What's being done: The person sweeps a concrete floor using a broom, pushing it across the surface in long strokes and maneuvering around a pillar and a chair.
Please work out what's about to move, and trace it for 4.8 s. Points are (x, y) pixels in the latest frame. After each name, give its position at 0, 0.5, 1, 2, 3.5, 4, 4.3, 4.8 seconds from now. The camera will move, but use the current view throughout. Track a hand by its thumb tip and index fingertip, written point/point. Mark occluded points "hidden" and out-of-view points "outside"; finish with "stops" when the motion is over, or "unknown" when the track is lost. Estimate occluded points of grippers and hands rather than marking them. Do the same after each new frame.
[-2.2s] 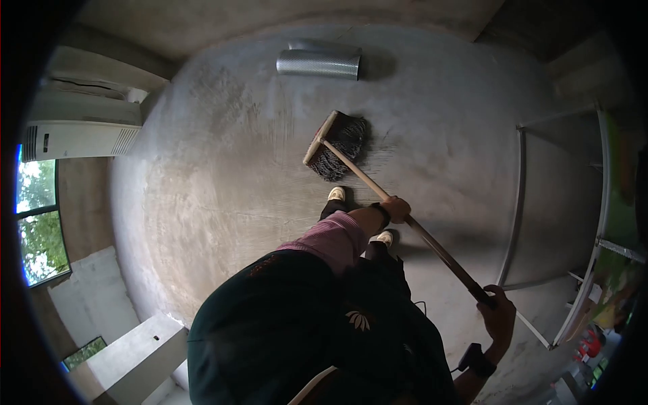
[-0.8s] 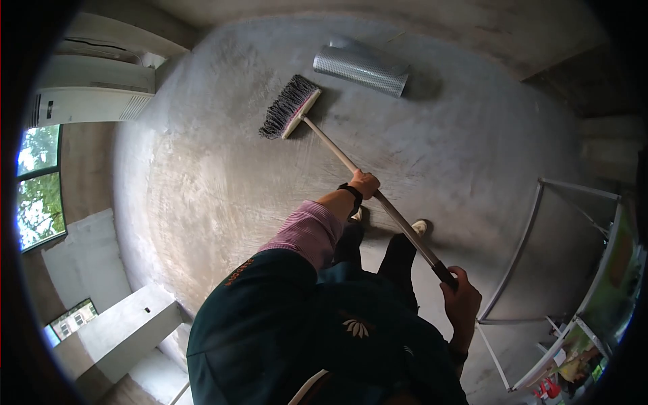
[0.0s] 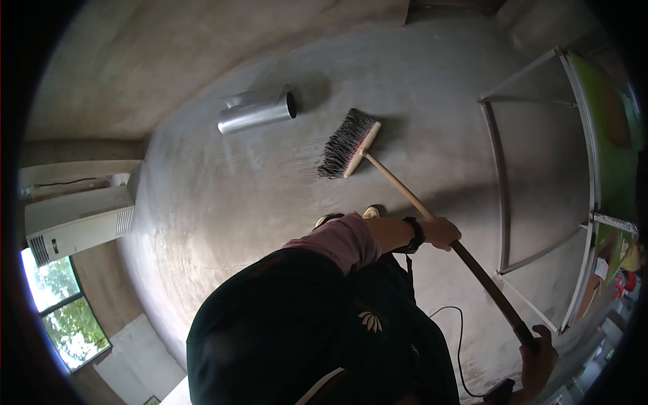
string mop with wooden handle: (408, 194) (410, 182) (362, 95) (478, 241) (466, 116) (506, 233) (524, 257) (491, 299)
left hand: (445, 248)/(448, 242) (424, 226)/(426, 221) (368, 135)/(367, 133) (471, 289)/(472, 281) (452, 151)/(451, 149) (486, 260)/(487, 260) (505, 276)/(514, 268) (456, 336)/(463, 339)
right hand: (526, 351)/(537, 330) (492, 326)/(503, 310) (429, 210)/(437, 199) (503, 375)/(513, 364) (496, 242)/(503, 237) (494, 346)/(501, 342) (511, 353)/(509, 346) (479, 311)/(475, 313)

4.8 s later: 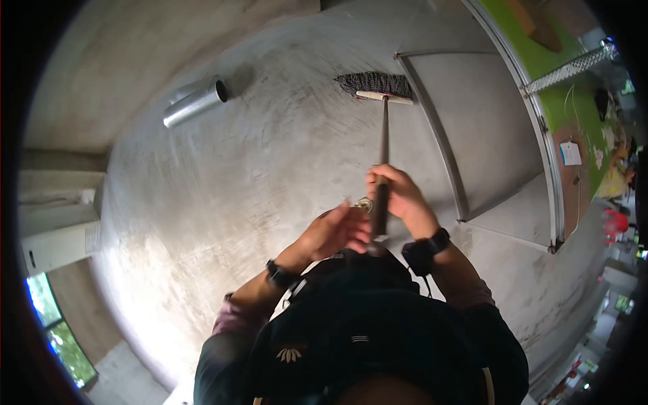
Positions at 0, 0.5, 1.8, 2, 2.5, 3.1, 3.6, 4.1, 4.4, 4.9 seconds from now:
string mop with wooden handle: (385, 150) (322, 225) (410, 213) (388, 249) (349, 358) outside (313, 398) (311, 255) (306, 240) (311, 330)
left hand: (348, 202)/(370, 217) (285, 326)/(296, 325) (355, 341)/(346, 339) (343, 373)/(335, 372) outside outside outside (350, 386)/(338, 381) (342, 361)/(329, 356) outside
right hand: (377, 171)/(373, 176) (306, 249)/(309, 251) (404, 210)/(403, 210) (385, 235)/(385, 235) (351, 333)/(351, 331) (348, 400)/(348, 400) (320, 366)/(321, 367) (322, 242)/(322, 243) (315, 225)/(319, 224) (321, 321)/(321, 318)

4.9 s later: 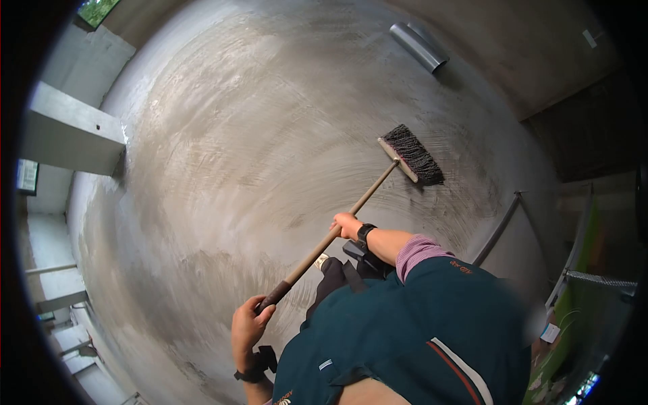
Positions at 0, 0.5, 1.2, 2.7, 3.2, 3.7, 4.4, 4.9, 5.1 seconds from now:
string mop with wooden handle: (359, 204) (228, 297) (256, 245) (241, 257) (199, 282) (138, 294) (117, 345) (107, 292) (106, 265)
left hand: (273, 309)/(266, 302) outside (176, 362)/(184, 367) (162, 339)/(164, 339) (134, 355)/(141, 359) (115, 373)/(123, 378) unknown
right hand: (336, 219)/(336, 218) (231, 316)/(231, 315) (249, 263)/(248, 264) (285, 219)/(288, 221) (250, 240)/(252, 241) (182, 283)/(182, 283) (147, 350)/(147, 349) (141, 292)/(141, 292) (145, 260)/(146, 262)

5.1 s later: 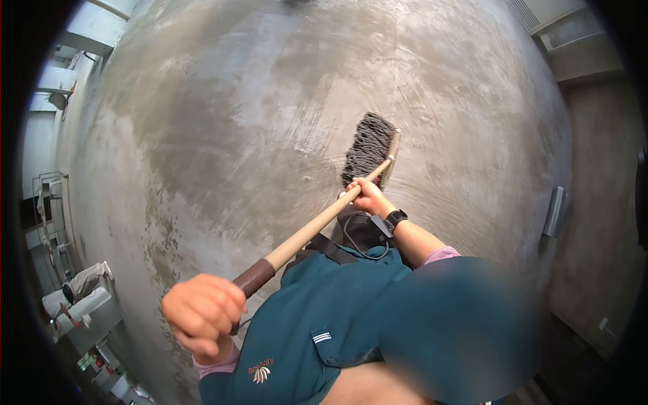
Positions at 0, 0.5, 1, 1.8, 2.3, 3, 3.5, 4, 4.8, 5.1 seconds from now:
string mop with wooden handle: (370, 179) (430, 165) (276, 102) (116, 102) (173, 45) (272, 23) (168, 37) (106, 60) (158, 1) outside
left hand: (218, 355)/(217, 335) (291, 176)/(281, 187) (110, 149)/(112, 157) (39, 189)/(41, 189) (54, 93)/(60, 101) (137, 27)/(137, 37) (80, 72)/(81, 80) unknown
right hand: (354, 178)/(355, 182) (417, 173)/(420, 175) (310, 128)/(311, 128) (143, 127)/(145, 127) (206, 80)/(205, 81) (304, 69)/(304, 69) (203, 64)/(203, 64) (125, 87)/(124, 88) (175, 31)/(175, 30) (213, 14)/(212, 14)

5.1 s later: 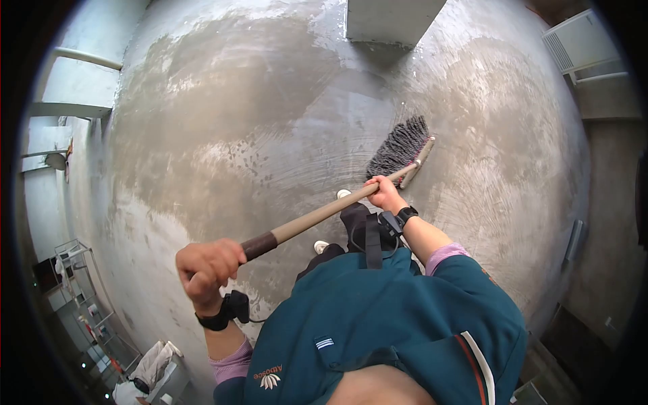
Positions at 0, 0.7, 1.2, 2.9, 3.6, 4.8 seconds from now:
string mop with wooden handle: (390, 178) (314, 154) (164, 227) (284, 151) (194, 269) (346, 300)
left hand: (206, 279)/(214, 288) (164, 280)/(173, 283) (120, 350)/(130, 352) (153, 270)/(153, 276) (116, 359)/(126, 359) (220, 370)/(220, 370)
right hand: (373, 177)/(375, 180) (331, 158)/(330, 158) (199, 221)/(200, 221) (297, 163)/(296, 161) (216, 247)/(215, 247) (344, 264)/(344, 263)

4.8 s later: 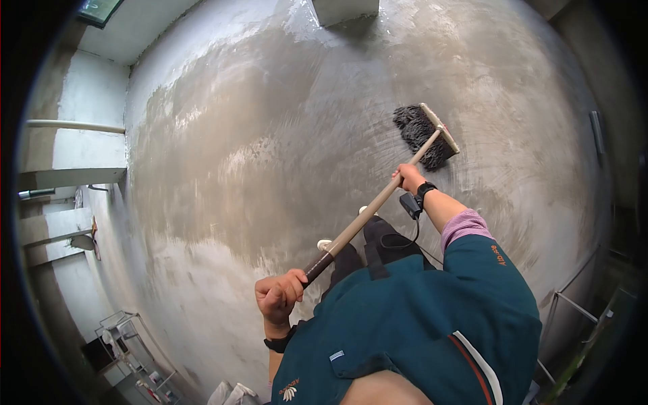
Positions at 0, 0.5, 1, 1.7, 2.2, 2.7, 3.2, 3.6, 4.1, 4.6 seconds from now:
string mop with wooden handle: (414, 161) (387, 223) (305, 329) (360, 326) (467, 255) (450, 299) (373, 371) (370, 404) (457, 338) (509, 303)
left hand: (276, 290)/(278, 306) (270, 351)/(277, 361) outside outside (351, 380)/(357, 383) outside outside outside outside (456, 394)/(451, 394)
right hand: (398, 170)/(397, 169) (379, 215)/(380, 218) (309, 305)/(307, 306) (332, 305)/(332, 305) (442, 238)/(442, 238) (431, 268)/(429, 269) (353, 334)/(351, 336) (344, 376)/(346, 375) (423, 317)/(423, 316) (489, 279)/(487, 277)

